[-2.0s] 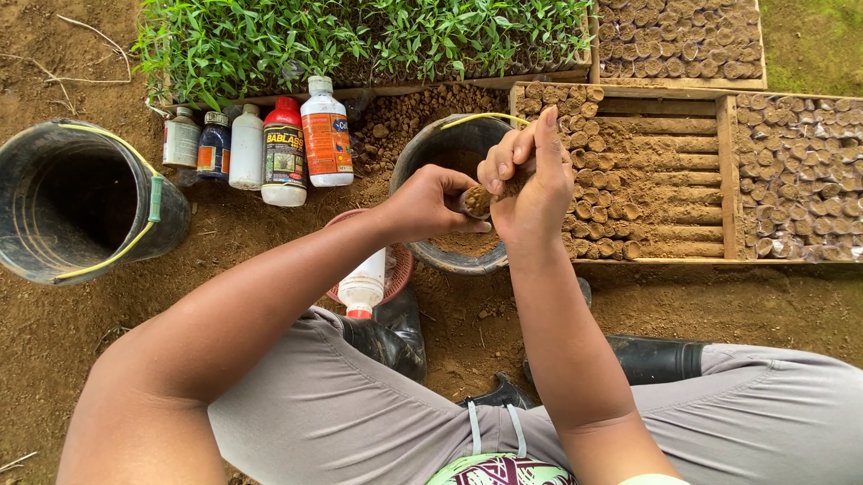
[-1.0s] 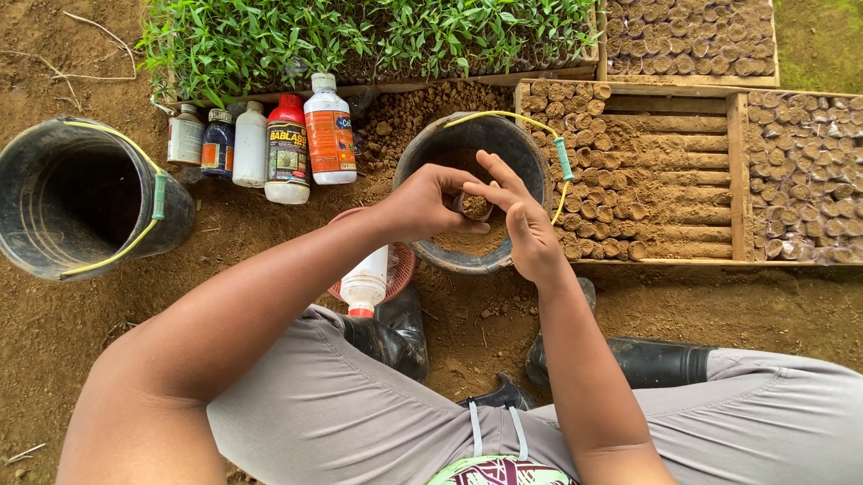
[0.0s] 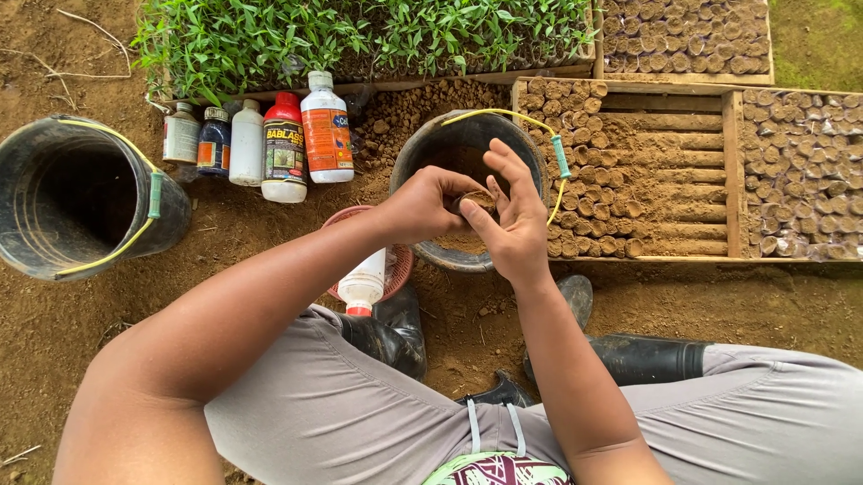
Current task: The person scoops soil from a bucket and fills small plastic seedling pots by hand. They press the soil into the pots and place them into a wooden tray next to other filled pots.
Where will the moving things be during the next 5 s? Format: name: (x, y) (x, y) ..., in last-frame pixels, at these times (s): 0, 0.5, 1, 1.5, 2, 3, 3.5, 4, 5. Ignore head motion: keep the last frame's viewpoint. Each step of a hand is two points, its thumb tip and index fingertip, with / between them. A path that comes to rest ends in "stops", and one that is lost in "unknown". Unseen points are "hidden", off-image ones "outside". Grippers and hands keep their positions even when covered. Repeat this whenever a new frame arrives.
small plastic seedling pot: (475, 205) (474, 209) (475, 210) (478, 214) (473, 212) (475, 214) (475, 217) (473, 204) (546, 196)
left hand: (476, 231)/(489, 202) (480, 238)/(493, 205) (483, 235)/(491, 210) (483, 239)/(494, 212) (480, 240)/(494, 215) (479, 239)/(490, 215) (478, 244)/(488, 218) (485, 233)/(488, 205) (501, 221)/(475, 185)
right hand: (462, 202)/(483, 154) (487, 192)/(499, 152) (471, 203)/(492, 155) (494, 192)/(504, 152) (465, 211)/(490, 154) (462, 213)/(488, 159) (484, 198)/(503, 155) (532, 179)/(523, 149) (526, 207)/(524, 193)

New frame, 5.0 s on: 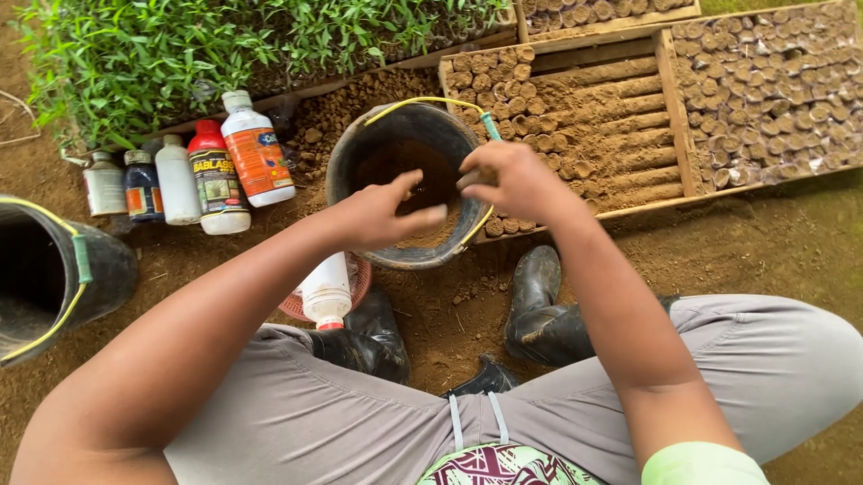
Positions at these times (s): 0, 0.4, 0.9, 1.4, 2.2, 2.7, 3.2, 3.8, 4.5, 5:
small plastic seedling pot: (483, 176) (605, 152) (599, 191) (594, 199) (604, 203) stops
small plastic seedling pot: hidden hidden hidden hidden hidden hidden hidden (394, 195) (423, 195) (425, 190)
left hand: (440, 213)/(414, 179) (418, 230)/(407, 193) (420, 228)/(407, 196) (415, 227)/(403, 196) (387, 223)/(373, 190) (372, 227)/(348, 199) (372, 223)/(350, 195) (387, 218)/(387, 182) (405, 239)/(411, 210) (418, 247)/(417, 209)
right hand: (469, 191)/(464, 177) (588, 163)/(598, 148) (587, 196)/(593, 186) (591, 188)/(589, 191) (398, 220)/(402, 231) (365, 277)/(370, 269) (365, 278)/(376, 271) (407, 216)/(405, 205) (448, 172)/(435, 193) (455, 168)/(444, 184)

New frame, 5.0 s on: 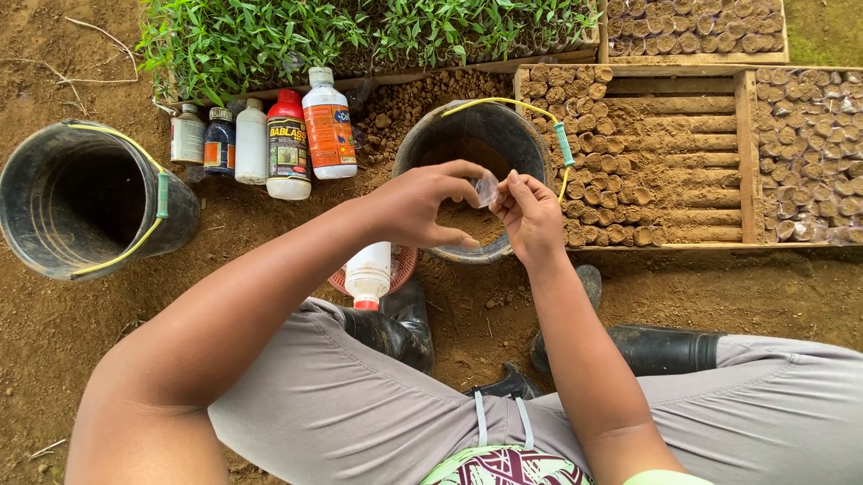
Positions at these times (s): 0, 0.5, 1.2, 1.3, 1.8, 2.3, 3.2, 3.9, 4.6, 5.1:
small plastic seedling pot: (487, 190) (487, 172) (484, 173) (485, 176) (492, 192) (490, 191) (436, 170) (442, 165) stops
left hand: (474, 243)/(478, 207) (475, 234)/(475, 190) (473, 235)/(476, 191) (474, 238)/(479, 195) (472, 249)/(480, 209) (470, 248)/(480, 210) (422, 236)/(432, 186) (437, 227)/(436, 184) stops
right hand: (517, 174)/(503, 188) (495, 191)/(493, 191) (503, 188)/(497, 193) (510, 183)/(496, 187) (503, 186)/(509, 169) (502, 189)/(504, 174) (463, 222)/(462, 212) (460, 243)/(470, 243) (478, 222)/(486, 227) (476, 226)/(483, 233)

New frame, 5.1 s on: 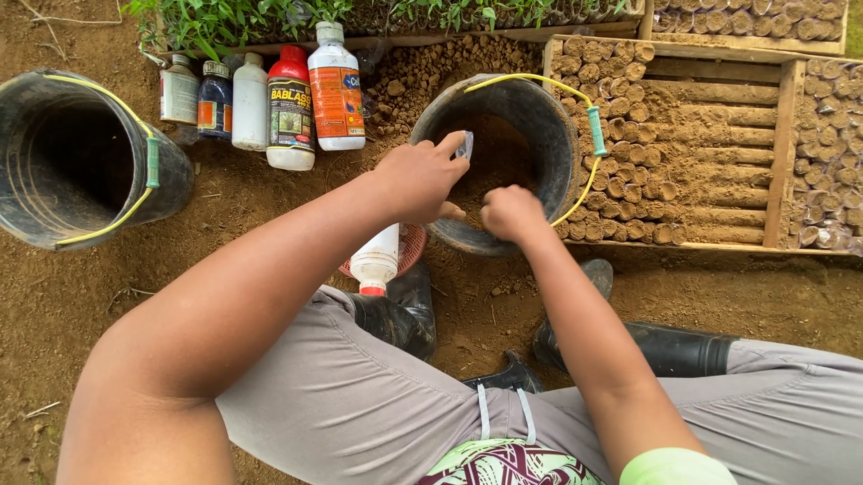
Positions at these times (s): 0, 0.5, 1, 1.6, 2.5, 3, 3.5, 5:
small plastic seedling pot: (464, 145) (458, 150) (459, 152) (476, 169) (477, 174) (476, 174) (495, 172) (481, 157)
left hand: (458, 213)/(456, 165) (452, 215)/(451, 169) (450, 220)/(448, 173) (455, 229)/(466, 184) (456, 229)/(466, 190) (458, 229)/(468, 189) (486, 217)/(490, 188) (503, 178)/(504, 126)
right hand: (490, 212)/(495, 219) (487, 182)/(497, 159) (466, 223)/(469, 210) (578, 116)/(537, 137) (542, 117)/(503, 151) (546, 124)/(502, 154) (510, 171)/(497, 162) (522, 175)/(516, 171)

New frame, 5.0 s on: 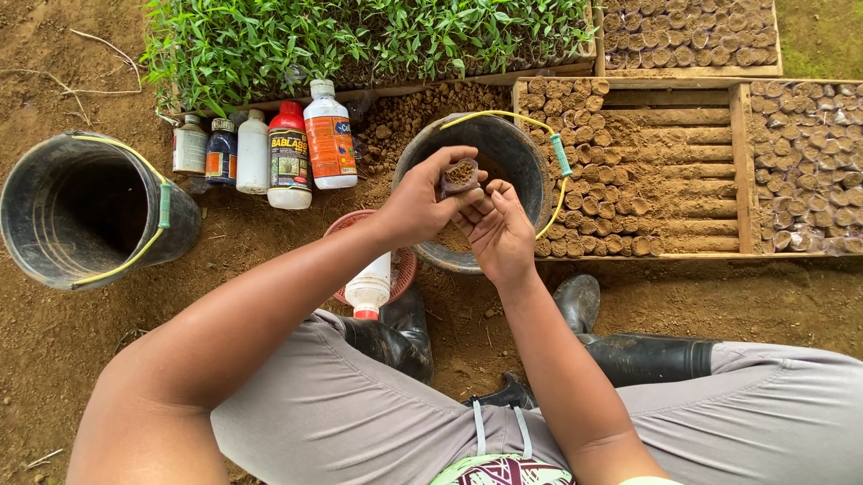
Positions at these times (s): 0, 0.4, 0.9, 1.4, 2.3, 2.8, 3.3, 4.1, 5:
small plastic seedling pot: (460, 178) (461, 189) (466, 203) (469, 209) (470, 208) (469, 207) (471, 207) (473, 208) (465, 195)
left hand: (479, 194)/(477, 149) (471, 203)/(475, 152) (472, 224)/(479, 211) (468, 229)/(485, 203) (470, 232)/(483, 200) (475, 236)/(481, 200) (473, 231)/(483, 197) (472, 231)/(484, 197) (472, 219)/(479, 175)
right hand: (499, 192)/(494, 189) (472, 210)/(477, 179) (467, 218)/(467, 215) (461, 228)/(471, 207) (461, 232)/(468, 207) (465, 229)/(478, 213) (461, 235)/(469, 215) (462, 228)/(471, 202) (471, 223)/(468, 220)

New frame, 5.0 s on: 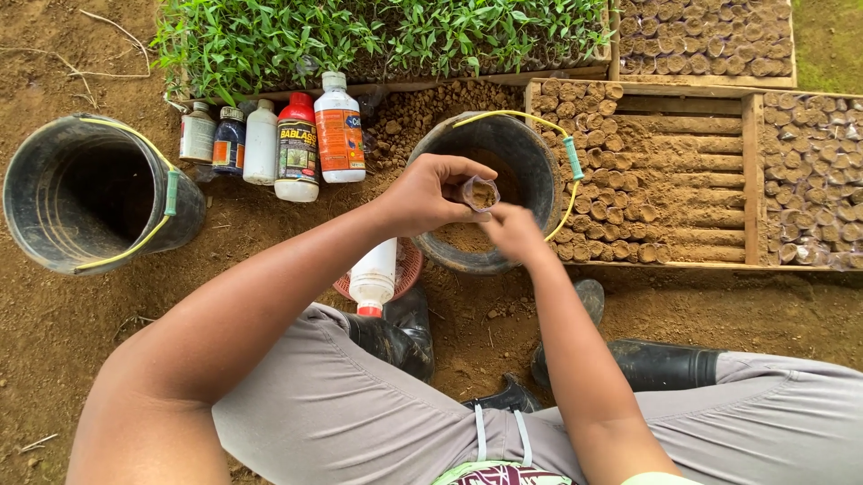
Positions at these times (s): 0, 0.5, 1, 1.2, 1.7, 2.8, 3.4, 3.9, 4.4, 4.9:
left hand: (484, 219)/(493, 175) (483, 218)/(491, 172) (492, 220)/(496, 178) (490, 227)/(496, 185) (491, 227)/(493, 186) (502, 231)/(505, 197) (497, 231)/(507, 194) (496, 233)/(505, 201) (494, 185)/(499, 191) (492, 199)/(495, 193)
right hand: (480, 223)/(477, 221) (455, 237)/(458, 230) (462, 221)/(468, 226) (547, 165)/(527, 189) (594, 104)/(541, 146) (603, 116)/(548, 166) (592, 118)/(540, 173) (593, 122)/(537, 181) (605, 145)/(546, 156) (473, 237)/(475, 231)

